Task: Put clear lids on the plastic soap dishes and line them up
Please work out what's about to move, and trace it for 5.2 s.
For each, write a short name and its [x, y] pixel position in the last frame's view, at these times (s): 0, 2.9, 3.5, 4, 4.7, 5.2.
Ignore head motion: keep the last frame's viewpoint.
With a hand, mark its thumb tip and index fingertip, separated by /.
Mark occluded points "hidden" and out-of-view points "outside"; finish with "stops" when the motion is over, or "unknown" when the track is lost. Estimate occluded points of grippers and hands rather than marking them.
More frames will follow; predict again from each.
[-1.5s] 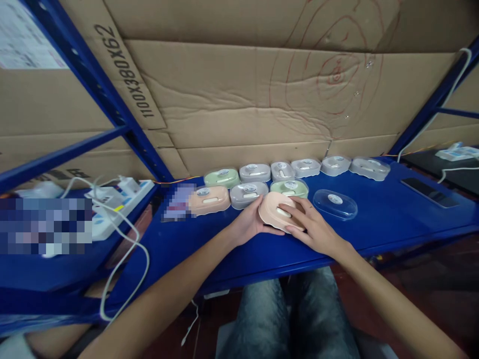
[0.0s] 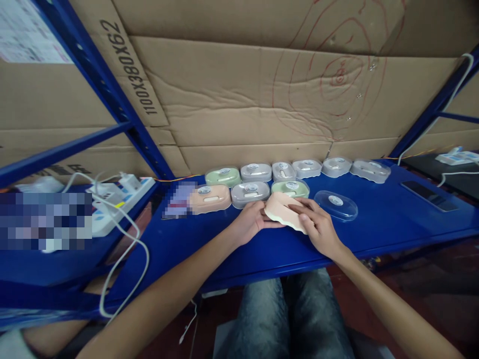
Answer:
peach soap dish: [287, 210] [320, 219] [319, 216] [282, 215] stops
cream soap dish base: [281, 221] [275, 217] [273, 216] [275, 222] [278, 232] [278, 231]
left hand: [269, 202]/[278, 202] [267, 208]/[270, 208] [263, 204]/[272, 204] unknown
right hand: [298, 216]/[288, 207] [328, 248]/[321, 220] [315, 230]/[316, 210] [279, 235]/[277, 210] [288, 230]/[283, 205] [338, 213]/[340, 193]

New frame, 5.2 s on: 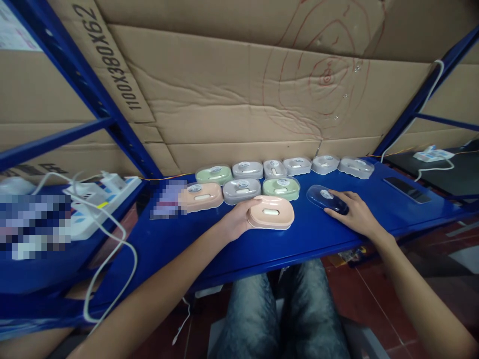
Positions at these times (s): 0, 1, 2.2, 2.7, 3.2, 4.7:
peach soap dish: [271, 212] [272, 217] [296, 199] [312, 182] stops
clear plastic lid: [327, 199] [272, 213] [298, 195] [312, 179] stops
grey soap dish: [356, 168] [356, 168] [356, 168] [356, 168] [356, 168] [308, 212]
clear plastic lid: [356, 165] [356, 165] [356, 165] [356, 165] [356, 165] [309, 208]
left hand: [264, 202]/[270, 201] [270, 203]/[275, 202] [274, 202]/[274, 200] [269, 200]/[270, 204] stops
right hand: [325, 208]/[327, 190] [280, 232]/[274, 203] [314, 190]/[309, 189] [324, 172]/[326, 183] [327, 168]/[329, 176] [305, 225]/[304, 197]

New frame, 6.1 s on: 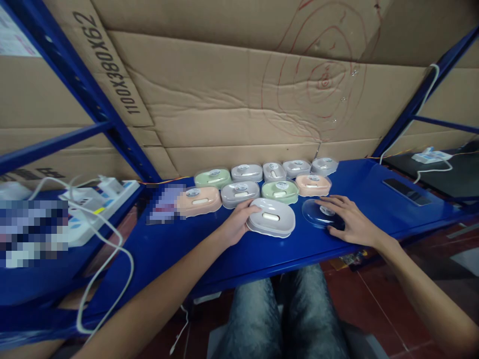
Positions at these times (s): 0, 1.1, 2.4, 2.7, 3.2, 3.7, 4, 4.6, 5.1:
grey soap dish: [271, 217] [274, 216] [280, 213] [280, 214] [281, 213] [283, 209] [284, 209] [288, 206] [280, 212]
left hand: [264, 210]/[266, 203] [257, 193]/[270, 200] [262, 197]/[273, 198] [264, 199]/[271, 200] [266, 202]/[268, 204] [263, 201]/[265, 203] [264, 200]/[267, 204] [264, 205]/[265, 208] [261, 195]/[276, 198]
right hand: [329, 226]/[315, 202] [274, 232]/[273, 215] [284, 222]/[283, 212] [282, 226]/[283, 213] [282, 224]/[282, 213] [279, 223]/[285, 209] [282, 223]/[285, 210] [288, 223]/[290, 211] [281, 226]/[283, 215]

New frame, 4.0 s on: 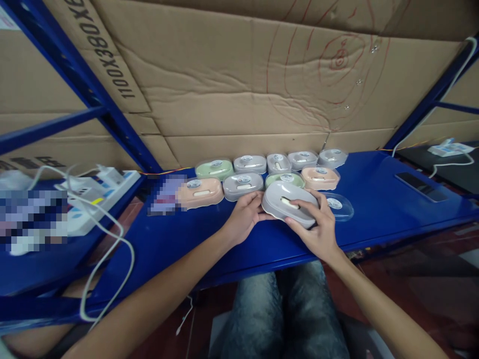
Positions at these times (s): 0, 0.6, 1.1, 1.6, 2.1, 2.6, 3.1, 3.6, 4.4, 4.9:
grey soap dish: [290, 203] [295, 200] [287, 206] [309, 194] [299, 223] [316, 220] [288, 208] [282, 214] [281, 212] [282, 217]
cream soap dish base: hidden [277, 215] [281, 217] [284, 219] [253, 189] [264, 189] [261, 211] hidden hidden hidden
clear plastic lid: [336, 206] [336, 206] [336, 206] [336, 206] [336, 206] [336, 206] [336, 206] [336, 206] [339, 216] [296, 215]
left hand: [268, 193]/[271, 197] [268, 198]/[269, 201] [265, 188]/[280, 191] [275, 207]/[273, 205] [241, 185]/[234, 181] [257, 189]/[246, 170] [265, 188]/[274, 189] [278, 211]/[275, 193] [272, 198]/[276, 199] [273, 193]/[281, 200]
right hand: [286, 217]/[290, 204] [293, 217]/[296, 205] [286, 221]/[288, 209] [317, 209]/[313, 199] [303, 241]/[298, 215] [312, 238]/[311, 208] [284, 229]/[281, 202] [282, 233]/[276, 207] [331, 229]/[330, 205] [300, 234]/[288, 202]

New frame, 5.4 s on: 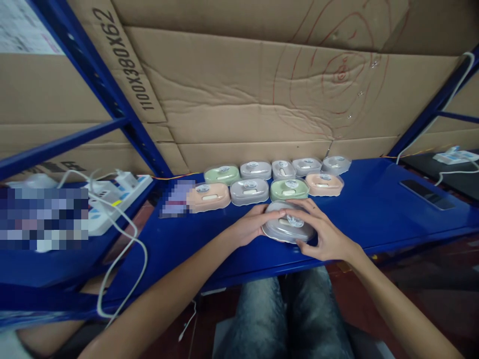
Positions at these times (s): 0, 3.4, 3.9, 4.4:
grey soap dish: [288, 224] [345, 177] stops
clear plastic lid: [290, 220] [345, 175] stops

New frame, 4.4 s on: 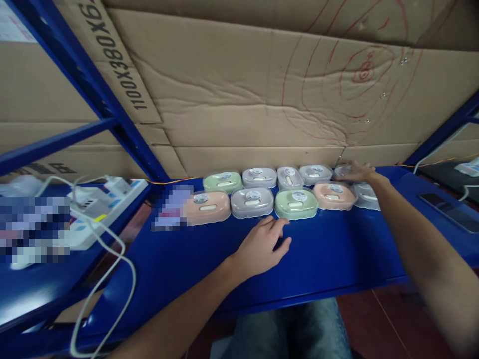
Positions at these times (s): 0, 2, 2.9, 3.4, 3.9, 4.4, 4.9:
grey soap dish: [366, 196] hidden [380, 199] stops
clear plastic lid: [366, 193] hidden [381, 196] stops
grey soap dish: hidden [291, 231] [292, 239] [293, 233] [294, 233] [299, 236] [325, 228]
clear plastic lid: hidden [298, 246] [302, 258] [328, 231] [363, 254] [398, 285] [398, 285]
left hand: [289, 239]/[291, 228] [290, 226]/[283, 213] [283, 214]/[290, 215] [284, 223]/[286, 214] [283, 221]/[286, 212] [283, 215]/[294, 214] [285, 229]/[285, 216]

